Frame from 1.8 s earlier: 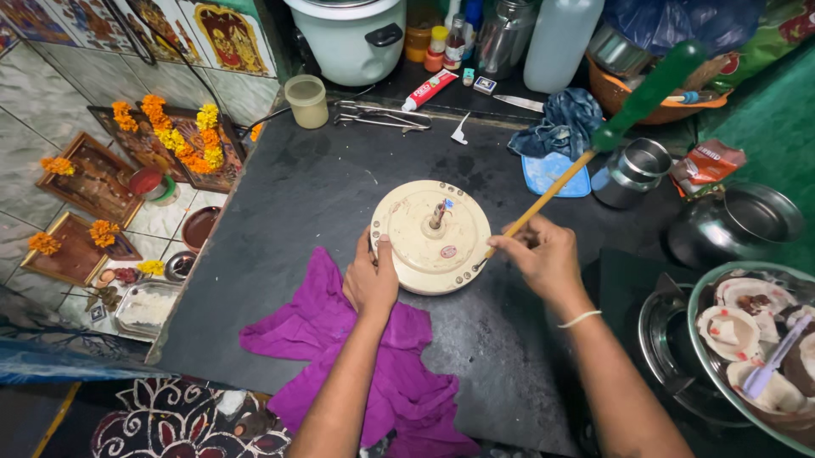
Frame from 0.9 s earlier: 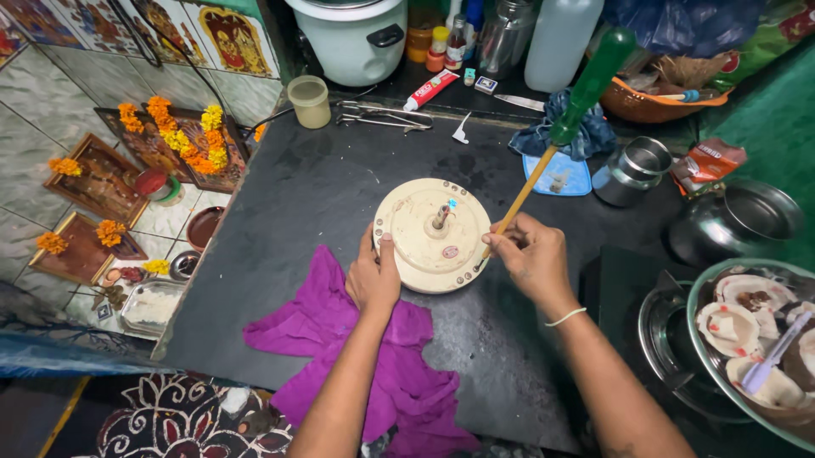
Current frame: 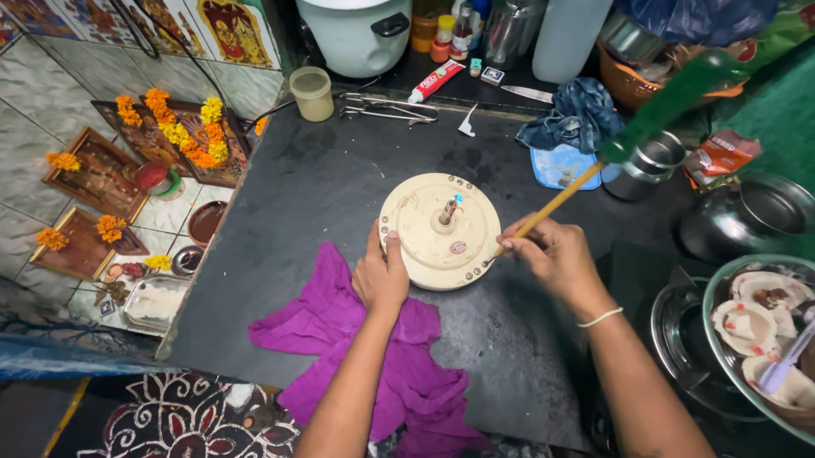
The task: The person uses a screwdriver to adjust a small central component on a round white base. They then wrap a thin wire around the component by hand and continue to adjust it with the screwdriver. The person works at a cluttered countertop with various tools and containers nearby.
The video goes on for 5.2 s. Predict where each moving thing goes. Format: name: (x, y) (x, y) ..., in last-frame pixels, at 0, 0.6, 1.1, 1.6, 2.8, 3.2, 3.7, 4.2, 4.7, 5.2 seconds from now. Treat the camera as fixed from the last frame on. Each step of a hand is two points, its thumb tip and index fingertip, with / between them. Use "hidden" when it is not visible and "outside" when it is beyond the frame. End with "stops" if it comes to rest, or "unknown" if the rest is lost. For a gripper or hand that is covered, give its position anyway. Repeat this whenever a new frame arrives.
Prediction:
green-handled screwdriver with yellow shaft: (600, 165) (614, 178) (641, 162) (625, 169) (605, 161) (612, 173) (600, 176) (597, 167) (548, 163) (631, 179)
round cream fan motor with central shaft: (439, 230) (439, 238) (431, 245) (431, 240) stops
left hand: (395, 233)/(377, 219) (401, 255)/(370, 237) (402, 268)/(360, 243) (399, 263)/(360, 237) stops
right hand: (510, 239)/(508, 236) (517, 239)/(523, 237) (530, 211)/(528, 211) (518, 235)/(518, 235) (508, 239)/(526, 237) (507, 240)/(527, 235) (501, 239)/(523, 238) (504, 237)/(513, 228) (496, 237)/(508, 236) (521, 240)/(519, 235)

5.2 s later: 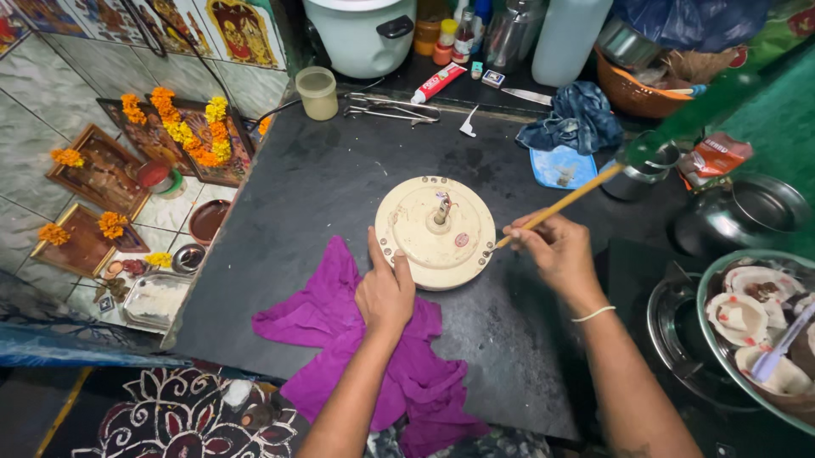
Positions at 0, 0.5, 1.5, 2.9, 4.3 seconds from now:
green-handled screwdriver with yellow shaft: (618, 168) (583, 160) (595, 171) (617, 167) (604, 168)
right hand: (515, 229)/(513, 224) (500, 227)/(512, 229) (504, 234)/(504, 231) (508, 233)/(508, 233) (499, 240)/(516, 235)

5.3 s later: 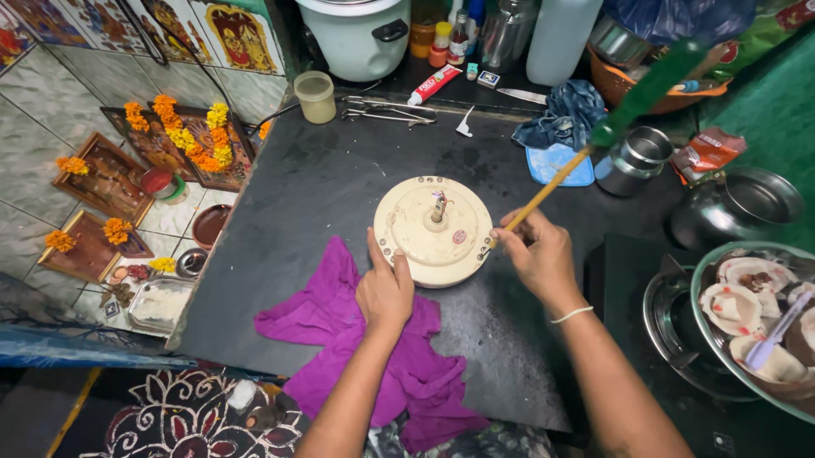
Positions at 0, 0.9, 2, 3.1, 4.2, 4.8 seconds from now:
green-handled screwdriver with yellow shaft: (586, 151) (588, 167) (606, 175) (603, 180) (531, 187) (519, 198)
left hand: (401, 253)/(364, 228) (401, 253)/(364, 229) (403, 253)/(365, 228) (403, 255)/(361, 227) (480, 269)/(472, 259) (478, 272)/(473, 267)
right hand: (496, 233)/(506, 226) (496, 239)/(503, 234) (505, 240)/(502, 238) (498, 232)/(506, 233) (513, 250)/(519, 258) (511, 252)/(520, 262)

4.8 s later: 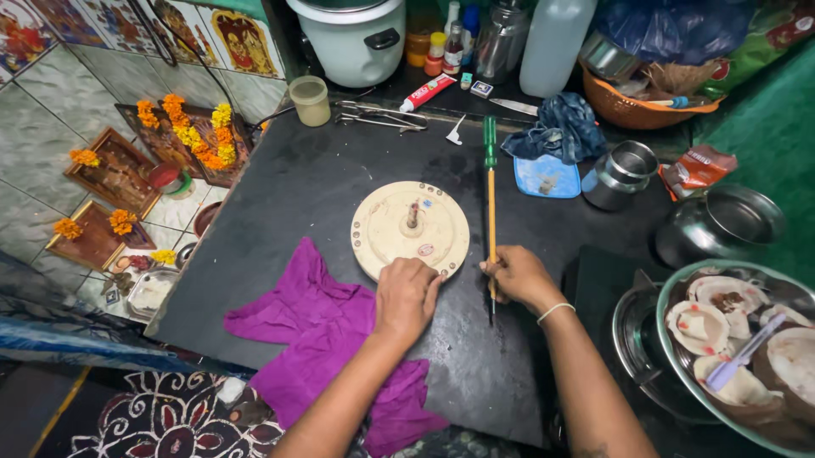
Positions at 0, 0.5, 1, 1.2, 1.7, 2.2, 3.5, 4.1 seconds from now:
green-handled screwdriver with yellow shaft: (492, 210) (467, 231) (447, 246) (419, 198) stops
round cream fan motor with central shaft: (410, 233) (402, 238) (405, 240) (404, 239) (405, 237) (400, 245) (375, 233) (382, 236)
left hand: (441, 281)/(435, 277) (370, 267)/(373, 249) (357, 241)/(337, 220) (386, 247)/(365, 219) (416, 207)/(414, 203) (389, 208)/(401, 203) (339, 195)/(354, 195) (355, 201)/(356, 197)
right hand: (480, 263)/(489, 273) (476, 275)/(489, 285) (473, 274)/(487, 278) (473, 272)/(486, 277) (457, 253)/(458, 253) (434, 242)/(437, 251) (403, 242)/(428, 232) (411, 249)/(433, 240)

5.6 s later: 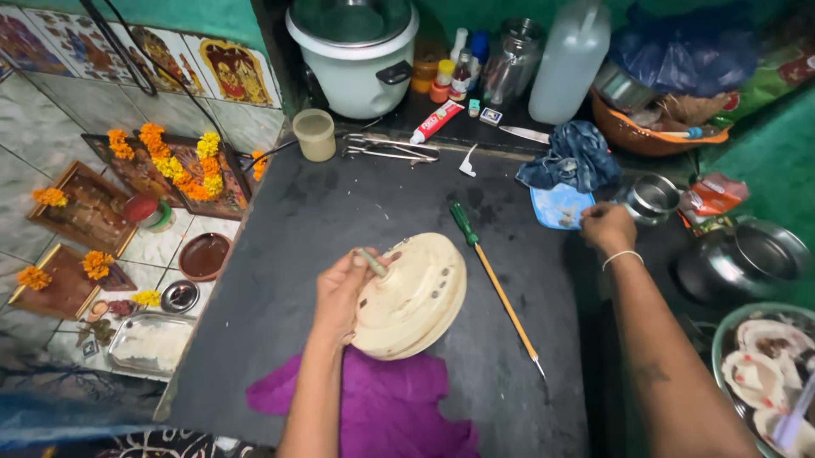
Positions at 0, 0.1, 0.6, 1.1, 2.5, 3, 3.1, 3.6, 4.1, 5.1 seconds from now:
round cream fan motor with central shaft: (407, 295) (400, 292) (400, 292) (415, 301) (427, 305) stops
small translucent plastic strip: (568, 216) (568, 216) (566, 211) (482, 221) (445, 283) (437, 290) (436, 291) (429, 300) (429, 297) (435, 294)
left hand: (361, 257)/(377, 255) (348, 252)/(365, 253) (347, 249)/(364, 251) (372, 260)/(387, 260) (424, 298)/(424, 284) (425, 301)/(421, 289) (425, 301)/(421, 288) (424, 303)/(421, 288) (421, 303)/(419, 282) (426, 308)/(421, 297)
right hand: (581, 216)/(583, 218) (576, 211)/(584, 221) (555, 216)/(570, 210) (485, 239)/(486, 218) (448, 310)/(453, 288) (430, 317)/(445, 296) (428, 317)/(444, 295) (429, 315)/(436, 297) (437, 310)/(435, 296) (447, 294)/(443, 287)

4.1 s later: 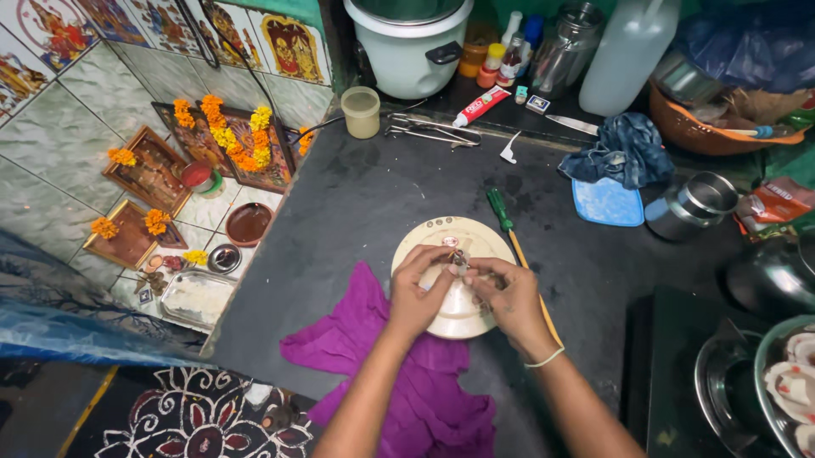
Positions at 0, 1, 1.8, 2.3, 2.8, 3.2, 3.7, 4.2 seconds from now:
left hand: (453, 269)/(453, 249) (457, 274)/(454, 263) (456, 270)/(455, 259) (456, 272)/(457, 261) (457, 275)/(451, 257) (464, 274)/(456, 249) (466, 281)/(461, 260) (463, 284)/(458, 269)
right hand: (467, 279)/(466, 266) (478, 265)/(475, 258) (478, 263)/(482, 257) (477, 265)/(480, 259) (474, 266)/(478, 262) (475, 267)/(478, 263) (479, 274)/(480, 272) (479, 278)/(483, 276)

